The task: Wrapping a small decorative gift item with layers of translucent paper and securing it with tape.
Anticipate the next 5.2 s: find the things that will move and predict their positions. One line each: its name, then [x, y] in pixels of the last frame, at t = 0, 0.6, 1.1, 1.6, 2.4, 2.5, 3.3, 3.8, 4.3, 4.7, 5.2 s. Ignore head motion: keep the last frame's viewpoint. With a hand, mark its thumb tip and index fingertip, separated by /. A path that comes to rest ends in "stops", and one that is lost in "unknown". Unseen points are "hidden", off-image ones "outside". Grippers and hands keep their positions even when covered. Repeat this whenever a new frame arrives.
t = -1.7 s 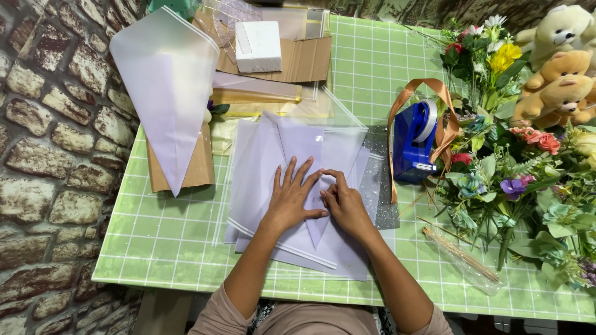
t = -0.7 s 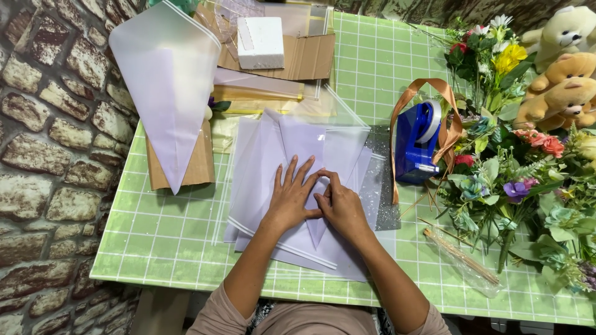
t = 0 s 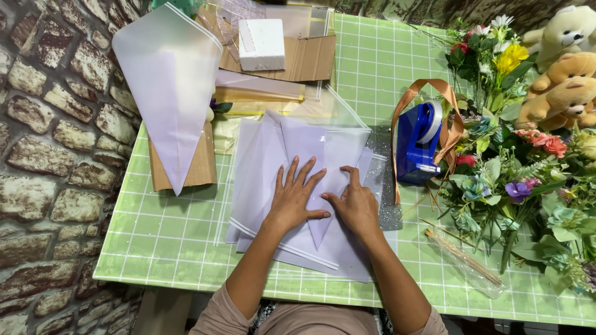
folded translucent lavender paper cone: [321, 159] [321, 159] [321, 160] [322, 161] [334, 169] [333, 171] [331, 164] [317, 149] [333, 154] [335, 153] [323, 139]
left hand: [328, 217]/[325, 171] [330, 219]/[325, 172] [331, 217]/[324, 172] [305, 176]/[295, 152] [304, 165]/[318, 176] [299, 164]/[315, 178] [327, 187]/[318, 153] [309, 167]/[313, 167] [314, 172]/[309, 153] [301, 167]/[298, 148] [311, 170]/[307, 159]
right hand: [323, 196]/[343, 171] [328, 196]/[333, 193] [343, 183]/[340, 176] [339, 183]/[364, 159] [344, 174]/[348, 177] [344, 174]/[347, 176] [329, 196]/[325, 167] [332, 188]/[334, 162] [344, 178]/[345, 178] [347, 177]/[348, 177] [324, 191]/[327, 188]

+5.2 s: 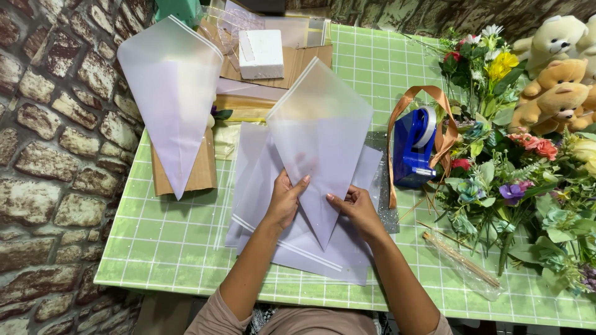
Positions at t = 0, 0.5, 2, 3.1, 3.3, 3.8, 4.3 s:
folded translucent lavender paper cone: [321, 144] [327, 143] [340, 138] [337, 156] [336, 165] stops
left hand: [310, 175]/[306, 164] [322, 188]/[315, 173] [303, 169]/[281, 151] [313, 179]/[295, 153] [301, 177]/[281, 149] [228, 155]/[177, 145] [213, 173]/[158, 146]
right hand: [322, 195]/[326, 192] [325, 190]/[331, 189] [354, 181]/[368, 163] [337, 181]/[343, 183] stops

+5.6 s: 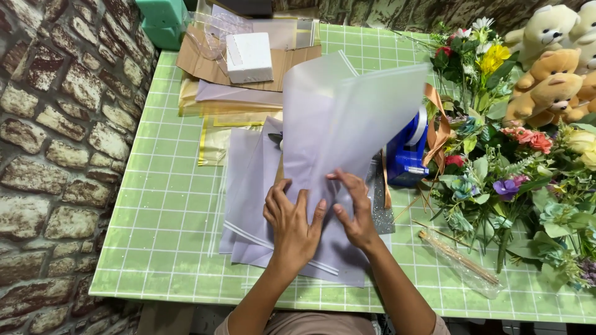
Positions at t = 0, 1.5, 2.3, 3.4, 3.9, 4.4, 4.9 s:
folded translucent lavender paper cone: [359, 138] [306, 126] [313, 126] [314, 125] stops
cardboard-backed bouquet with lavender wrap: [304, 140] [346, 138] stops
left hand: [325, 202]/[311, 194] [297, 161]/[286, 156] [288, 156]/[289, 148] [297, 167]/[290, 159] [294, 162]/[290, 159] [294, 164]/[288, 162] [296, 163]/[292, 158]
right hand: [336, 206]/[336, 168] [322, 198]/[333, 171] [308, 207]/[307, 183] [310, 205]/[310, 181] [310, 204]/[314, 175] stops

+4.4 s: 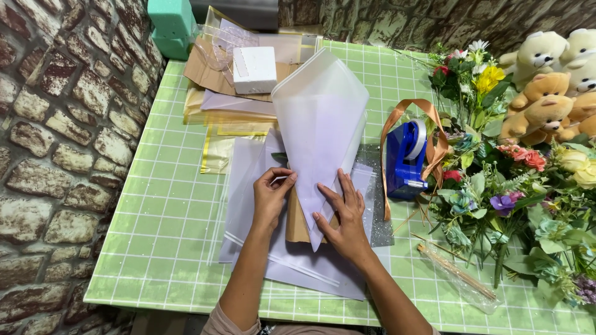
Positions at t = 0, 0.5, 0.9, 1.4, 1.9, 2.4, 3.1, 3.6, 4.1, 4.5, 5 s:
left hand: [297, 175]/[292, 173] [300, 173]/[296, 168] [305, 187]/[299, 170] [309, 197]/[295, 170] [312, 195]/[309, 175] [312, 197]/[312, 175] [318, 199]/[318, 175] [318, 200]/[324, 180] [316, 200]/[323, 181] [322, 202]/[322, 181] [321, 203]/[321, 182]
right hand: [313, 215]/[317, 186] [313, 216]/[318, 189] [314, 216]/[318, 188] [313, 217]/[317, 188] [317, 213]/[322, 183] [317, 211]/[323, 181] [316, 211]/[322, 181] [322, 210]/[330, 185] [418, 179]/[413, 179] [420, 175]/[415, 177] [416, 196]/[411, 198]

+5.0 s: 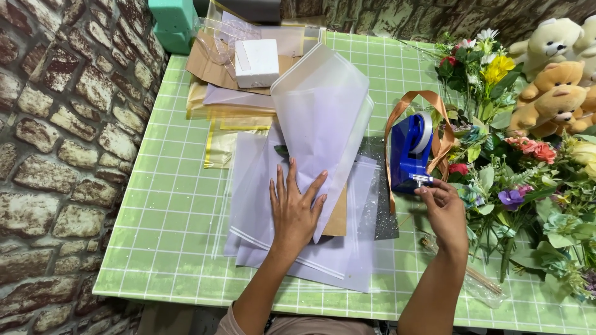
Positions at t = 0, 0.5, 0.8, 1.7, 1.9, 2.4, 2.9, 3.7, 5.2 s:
left hand: [325, 195]/[325, 174] [325, 194]/[326, 173] [326, 194]/[326, 173] [327, 194]/[327, 171] [327, 195]/[326, 172] [327, 195]/[326, 171] [327, 195]/[325, 171] [326, 196]/[325, 172] [301, 184]/[292, 173]
right hand: [421, 188]/[416, 190] [421, 194]/[419, 196] [433, 181]/[429, 183] [349, 177]/[367, 141] [341, 176]/[358, 141] [331, 179]/[348, 144] [328, 180]/[350, 142] [351, 183]/[361, 160] [428, 173]/[429, 166]

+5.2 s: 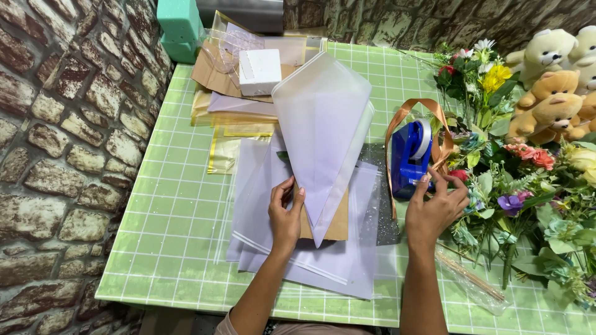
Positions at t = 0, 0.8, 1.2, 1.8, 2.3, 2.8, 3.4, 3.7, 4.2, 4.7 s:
left hand: [303, 189]/[294, 179] [303, 189]/[293, 178] [303, 190]/[292, 178] [304, 190]/[293, 178] [304, 190]/[293, 178] [305, 190]/[294, 177] [303, 192]/[298, 181] [304, 193]/[295, 179] [307, 196]/[281, 179] [307, 195]/[278, 178]
right hand: [427, 179]/[429, 172] [428, 174]/[427, 179] [417, 198]/[417, 201] [417, 198]/[417, 202] [377, 186]/[372, 189] [304, 181]/[303, 181] [299, 183]/[299, 182] [301, 183]/[299, 183] [296, 183]/[293, 174] [301, 182]/[299, 186]

